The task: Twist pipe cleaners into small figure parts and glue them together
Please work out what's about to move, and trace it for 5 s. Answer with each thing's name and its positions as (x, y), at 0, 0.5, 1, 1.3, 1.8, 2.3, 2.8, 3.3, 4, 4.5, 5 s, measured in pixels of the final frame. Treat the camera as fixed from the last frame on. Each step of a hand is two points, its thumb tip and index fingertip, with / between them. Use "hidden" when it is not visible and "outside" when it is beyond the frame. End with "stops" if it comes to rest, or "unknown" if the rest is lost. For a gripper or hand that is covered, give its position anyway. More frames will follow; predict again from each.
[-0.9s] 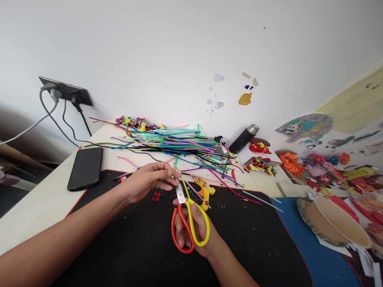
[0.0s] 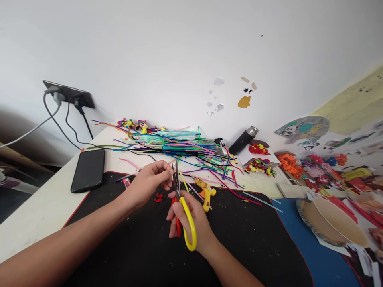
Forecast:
red and yellow handled scissors: (180, 199) (181, 199) (181, 200) (181, 200) (182, 201) (171, 219) (155, 234) stops
black pipe cleaner: (176, 177) (177, 178) (177, 178) (178, 179) (179, 182) (178, 179) (180, 184) (179, 190) (184, 188) stops
left hand: (177, 174)/(171, 176) (177, 179)/(172, 179) (180, 179)/(173, 180) (180, 181)/(174, 180) (181, 183)/(176, 183) (175, 171)/(168, 172) (181, 181)/(174, 182) (181, 194)/(175, 193) (183, 190)/(181, 191) (183, 191)/(180, 195) (180, 194)/(178, 196)
right hand: (173, 200)/(168, 198) (172, 200)/(169, 201) (171, 202)/(169, 202) (169, 202)/(171, 204) (169, 199)/(172, 203) (162, 237)/(167, 224) (176, 199)/(174, 201) (179, 188)/(179, 192) (183, 185)/(184, 193) (182, 188)/(185, 194) (181, 189)/(182, 196)

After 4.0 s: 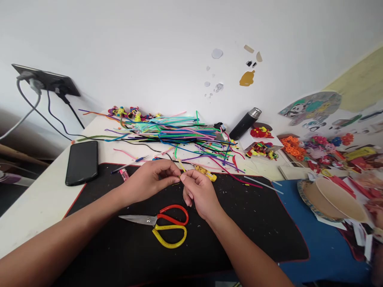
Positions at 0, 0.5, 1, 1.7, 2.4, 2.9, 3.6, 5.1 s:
black pipe cleaner: (181, 176) (181, 177) (180, 177) (184, 187) (182, 186) (182, 187) (181, 188) (182, 184)
left hand: (181, 178)/(179, 180) (180, 180)/(178, 183) (178, 182)/(176, 184) (165, 175)/(166, 179) (165, 178)/(166, 181) (164, 176)/(165, 180) (167, 178)/(163, 184) (177, 176)/(172, 179)
right hand: (180, 174)/(182, 181) (179, 176)/(183, 182) (178, 178)/(181, 184) (186, 186)/(186, 192) (181, 192)/(180, 197) (181, 193)/(180, 198) (180, 193)/(179, 199) (179, 189)/(179, 194)

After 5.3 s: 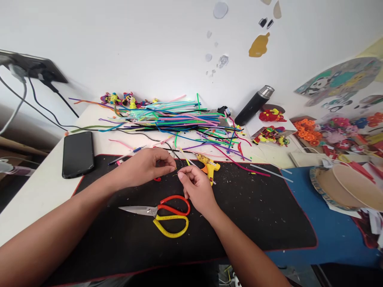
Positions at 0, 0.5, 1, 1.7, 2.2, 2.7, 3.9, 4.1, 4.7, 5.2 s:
black pipe cleaner: (180, 167) (175, 162) (172, 166) (172, 168) (173, 168) (173, 165) (174, 162) (174, 163) stops
left hand: (176, 168)/(172, 172) (173, 161)/(171, 166) (170, 167)/(168, 170) (170, 170)/(166, 174) (169, 170)/(166, 173) (167, 169)/(165, 172) (172, 166)/(168, 169) (172, 167)/(168, 169) (179, 165)/(172, 170) (179, 168)/(171, 172)
right hand: (178, 173)/(179, 176) (173, 165)/(175, 170) (170, 168)/(174, 174) (172, 169)/(173, 173) (173, 170)/(174, 173) (171, 168)/(175, 171) (173, 164)/(176, 169) (173, 166)/(177, 170) (178, 163)/(179, 168) (177, 165)/(179, 170)

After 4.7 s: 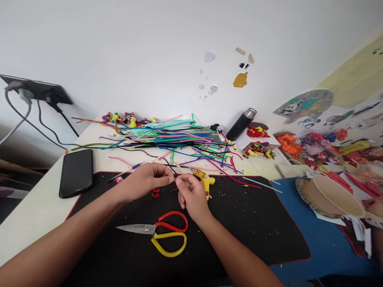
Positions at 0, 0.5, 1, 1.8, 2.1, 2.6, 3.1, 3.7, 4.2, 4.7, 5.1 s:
black pipe cleaner: (175, 179) (175, 180) (175, 180) (173, 186) (179, 190) (181, 190) (181, 190) (181, 191) (180, 188) (178, 188) (178, 183)
left hand: (178, 181)/(171, 185) (178, 183)/(171, 187) (177, 183)/(170, 187) (163, 182)/(159, 186) (155, 182)/(155, 186) (156, 180)/(155, 184) (158, 178)/(157, 182) (172, 188)/(169, 192) (168, 183)/(166, 187) (171, 189)/(170, 192) (169, 182)/(167, 185)
right hand: (177, 178)/(177, 183) (176, 180)/(178, 185) (176, 179)/(178, 186) (172, 182)/(173, 188) (179, 191)/(179, 197) (179, 196)/(180, 201) (178, 197)/(179, 202) (179, 198)/(179, 202) (180, 193)/(181, 198) (176, 193)/(178, 198) (178, 187)/(179, 192)

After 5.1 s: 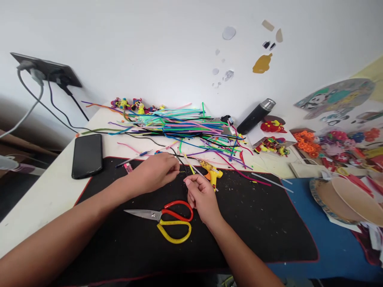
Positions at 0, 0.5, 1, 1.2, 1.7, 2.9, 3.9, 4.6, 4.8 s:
black pipe cleaner: (186, 174) (181, 167) (183, 168) (183, 169) (184, 169) (183, 170) (180, 175) (175, 178) (173, 176)
left hand: (176, 172)/(174, 175) (176, 169)/(173, 173) (178, 170)/(177, 173) (180, 170)/(177, 174) (178, 168)/(177, 172) (178, 171)/(174, 178) (137, 154)/(136, 155) (152, 153)/(151, 154) (165, 161)/(167, 161)
right hand: (186, 178)/(186, 183) (182, 167)/(183, 174) (185, 166)/(188, 175) (185, 167)/(187, 176) (185, 168)/(187, 178) (182, 172)/(184, 178) (179, 175)/(180, 182) (173, 176)/(175, 184) (172, 173)/(175, 181)

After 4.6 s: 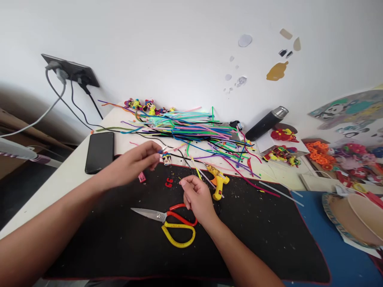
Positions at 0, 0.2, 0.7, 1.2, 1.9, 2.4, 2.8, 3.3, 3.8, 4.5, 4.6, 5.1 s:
black pipe cleaner: (182, 181) (180, 179) (189, 161) (191, 163) (194, 168) (188, 176) (185, 179) (184, 163) (191, 161) stops
small pipe cleaner figure head: (166, 158) (173, 159) (186, 159) (189, 161) (168, 159) (167, 159) (167, 159) hidden hidden hidden hidden hidden
pink lighter: (142, 176) (142, 176) (142, 176) (142, 176) (142, 176) (142, 176) (136, 170) (168, 151) (181, 150) (183, 160) stops
left hand: (162, 154)/(160, 155) (174, 164)/(176, 164) (186, 162)/(185, 162) (192, 162)/(189, 165) (159, 160)/(161, 161) (148, 161)/(140, 162) (140, 172)/(138, 164) (172, 145)/(174, 153) (185, 154)/(170, 162) (186, 164)/(171, 170) stops
right hand: (180, 179)/(182, 186) (180, 176)/(181, 184) (190, 158)/(189, 165) (191, 162)/(190, 168) (193, 164)/(193, 172) (188, 175)/(189, 183) (186, 180)/(187, 186) (184, 164)/(185, 172) (194, 156)/(192, 164) (191, 159)/(188, 167) stops

